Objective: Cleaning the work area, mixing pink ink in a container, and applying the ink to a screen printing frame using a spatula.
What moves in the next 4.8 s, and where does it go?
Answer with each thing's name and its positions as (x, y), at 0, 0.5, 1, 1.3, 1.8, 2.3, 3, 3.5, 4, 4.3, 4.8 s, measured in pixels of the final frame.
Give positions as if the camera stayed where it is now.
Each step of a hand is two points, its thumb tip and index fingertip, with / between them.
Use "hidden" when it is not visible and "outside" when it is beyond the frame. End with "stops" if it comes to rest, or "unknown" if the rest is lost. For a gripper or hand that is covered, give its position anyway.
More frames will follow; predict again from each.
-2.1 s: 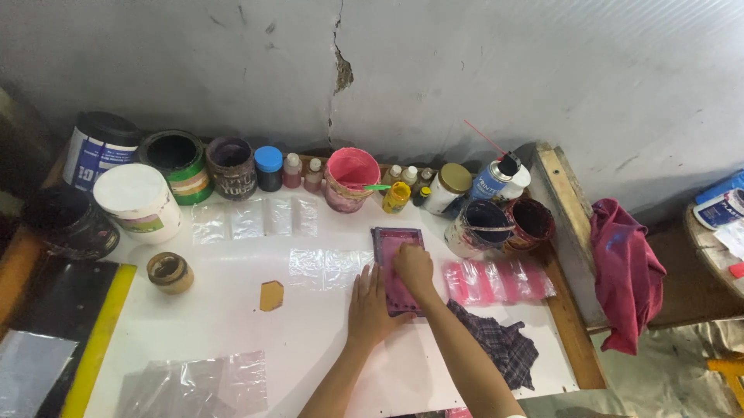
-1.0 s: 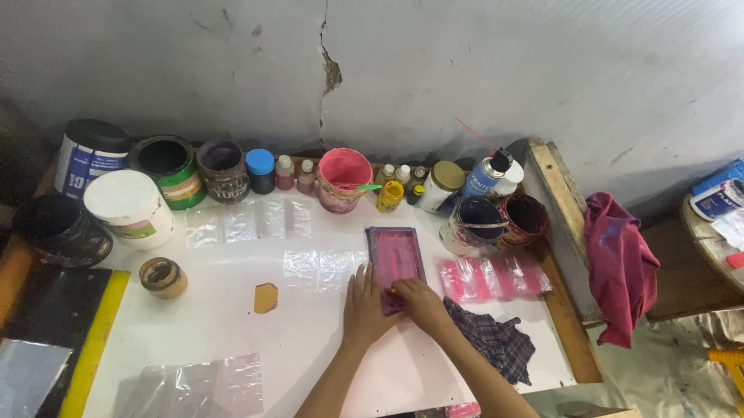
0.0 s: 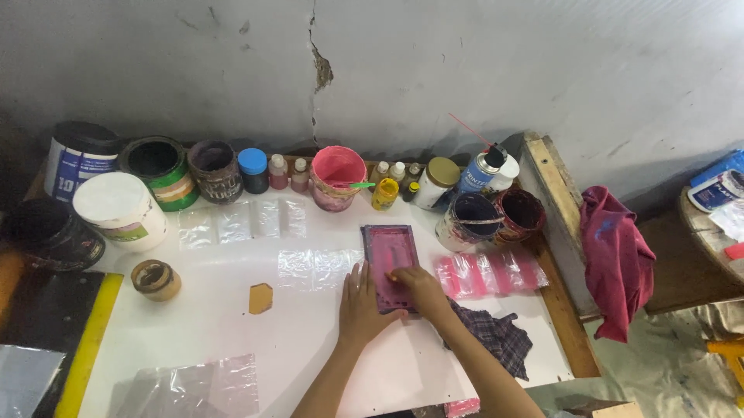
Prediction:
small yellow squeegee: (392, 276) (395, 268) (392, 267) (396, 297) (397, 269) (394, 256) (384, 236) (388, 270) (392, 298) (392, 302) (392, 250)
right hand: (396, 287)/(391, 277) (395, 271)/(393, 276) (393, 273)/(391, 269) (403, 301)/(396, 297) (394, 276)/(396, 275) (395, 264)/(392, 269) (385, 239)/(382, 240) (394, 277)/(387, 271) (403, 305)/(394, 293) (395, 309)/(394, 304) (396, 254)/(388, 248)

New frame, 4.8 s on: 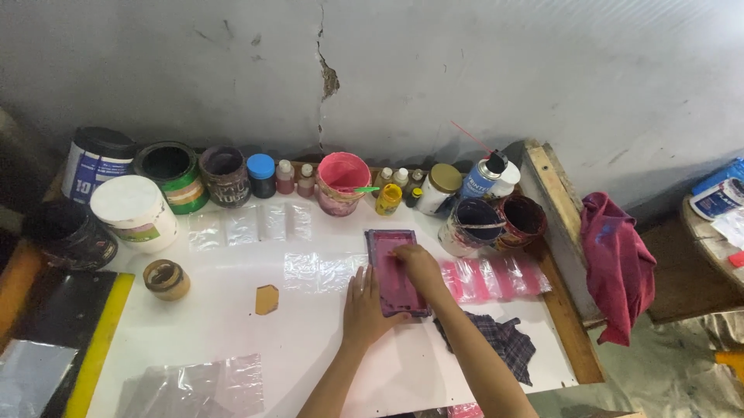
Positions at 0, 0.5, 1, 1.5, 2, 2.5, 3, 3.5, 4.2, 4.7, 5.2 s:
small yellow squeegee: (395, 253) (396, 278) (399, 297) (406, 273) (393, 248) (399, 280) (404, 280) (389, 271) (393, 255) (392, 239) (390, 265)
left hand: (412, 315)/(376, 267) (412, 315)/(374, 266) (393, 283)/(372, 258) (380, 268)/(370, 246) (380, 268)/(371, 252) stops
right hand: (399, 257)/(391, 251) (402, 286)/(395, 280) (409, 297)/(399, 297) (407, 280)/(393, 278) (397, 250)/(389, 248) (406, 283)/(397, 280) (401, 285)/(398, 288) (384, 270)/(389, 277) (389, 257)/(394, 261) (389, 240)/(392, 243) (398, 266)/(389, 264)

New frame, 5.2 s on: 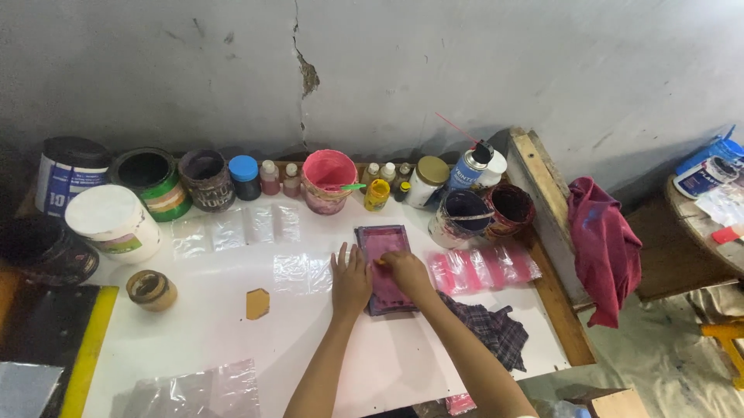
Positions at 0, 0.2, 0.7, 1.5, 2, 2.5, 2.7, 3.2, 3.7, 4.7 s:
small yellow squeegee: (381, 261) (387, 278) (392, 264) (390, 277) (394, 297) (393, 303) (404, 305) (403, 302) (404, 301) (397, 297)
left hand: (370, 263)/(362, 250) (371, 264)/(362, 250) (370, 263)/(361, 250) (370, 264)/(362, 250) (370, 263)/(362, 250) (371, 265)/(361, 248) (362, 262)/(363, 247) (358, 284)/(348, 268) (358, 283)/(347, 267) (346, 277)/(344, 267)
right hand: (389, 262)/(380, 260) (395, 279)/(384, 276) (398, 274)/(388, 271) (398, 279)/(391, 278) (402, 297)/(395, 298) (400, 307)/(394, 303) (393, 314)/(391, 292) (409, 283)/(416, 278) (413, 283)/(415, 278) (406, 277)/(409, 273)

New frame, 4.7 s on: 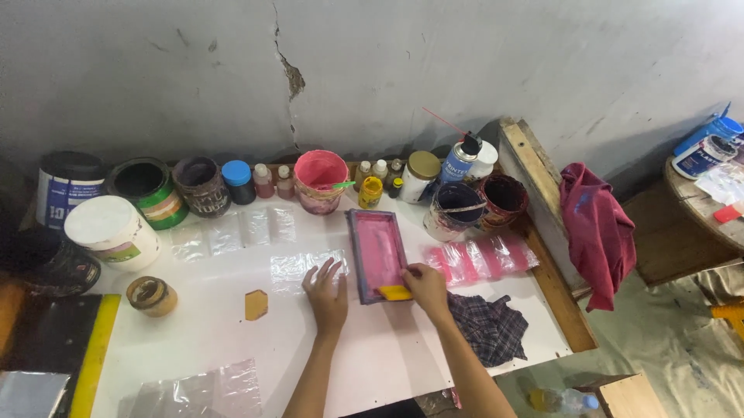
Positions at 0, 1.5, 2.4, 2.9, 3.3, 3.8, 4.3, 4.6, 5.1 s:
small screen printing frame with pink mesh: (378, 255) (352, 265) stops
small yellow squeegee: (394, 293) (367, 302) stops
green-handled spatula: (338, 186) (338, 186) (338, 186) (338, 186) (338, 186) (338, 186) (340, 186) (340, 182) (389, 256)
left hand: (342, 275)/(340, 265) (338, 295)/(328, 285) (338, 294)/(328, 283) (337, 294)/(329, 285) (337, 294)/(329, 284) (336, 293)/(321, 279) stops
right hand: (402, 272)/(405, 269) (391, 296)/(396, 278) (389, 297)/(394, 279) (390, 296)/(396, 278) (390, 296)/(394, 279) (394, 292)/(401, 277) (335, 182)/(360, 170) (353, 174)/(351, 177) (410, 274)/(403, 266)

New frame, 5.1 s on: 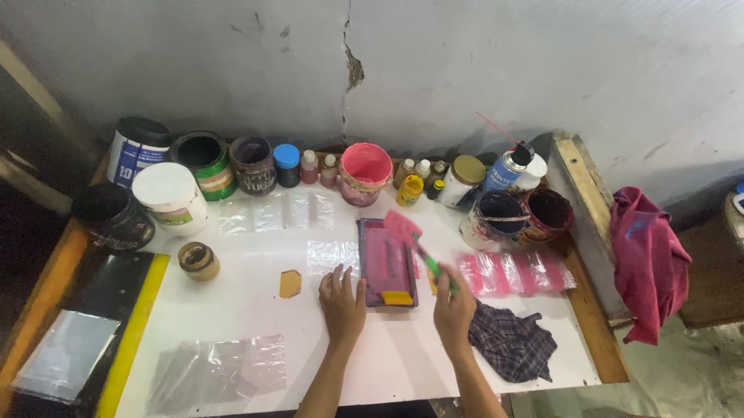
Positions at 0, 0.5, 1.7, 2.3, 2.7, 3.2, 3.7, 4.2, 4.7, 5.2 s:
small yellow squeegee: (396, 298) (396, 298) (396, 298) (396, 298) (396, 298) (396, 298) (395, 296) (390, 280) (379, 243) (382, 274)
green-handled spatula: (424, 255) (414, 284) (400, 290) (403, 300) (430, 220) (385, 183) stops
left hand: (363, 281)/(351, 269) (362, 280)/(351, 268) (365, 281)/(351, 268) (363, 282)/(351, 269) (361, 281)/(342, 265) (363, 280)/(346, 265) (400, 311)/(363, 263) (394, 301)/(363, 264) stops
right hand: (445, 276)/(439, 267) (432, 310)/(429, 296) (413, 327)/(406, 308) (422, 336)/(414, 318) (458, 237)/(452, 226) (394, 184)/(390, 181) (392, 308)/(391, 290) (392, 284)/(396, 288) (387, 249)/(376, 242) (393, 287)/(387, 280)

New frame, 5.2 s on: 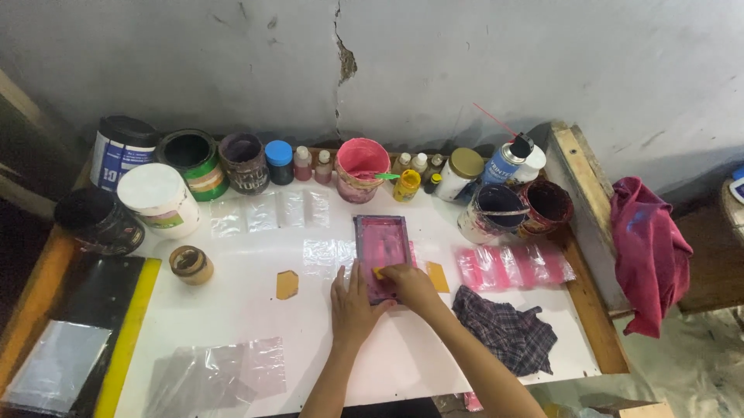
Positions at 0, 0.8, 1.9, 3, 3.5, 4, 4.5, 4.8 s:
small yellow squeegee: (380, 273) (380, 240) (391, 240) (379, 258) (378, 262) (379, 251) (381, 240) (382, 234)
left hand: (393, 301)/(362, 265) (394, 301)/(362, 264) (395, 301)/(362, 265) (392, 307)/(365, 248) stops
right hand: (392, 286)/(385, 278) (384, 243)/(377, 241) (389, 238)/(397, 252) (377, 262)/(379, 261) (375, 264)/(379, 267) (377, 256)/(381, 257) (379, 245)/(381, 250) (381, 233)/(386, 240)

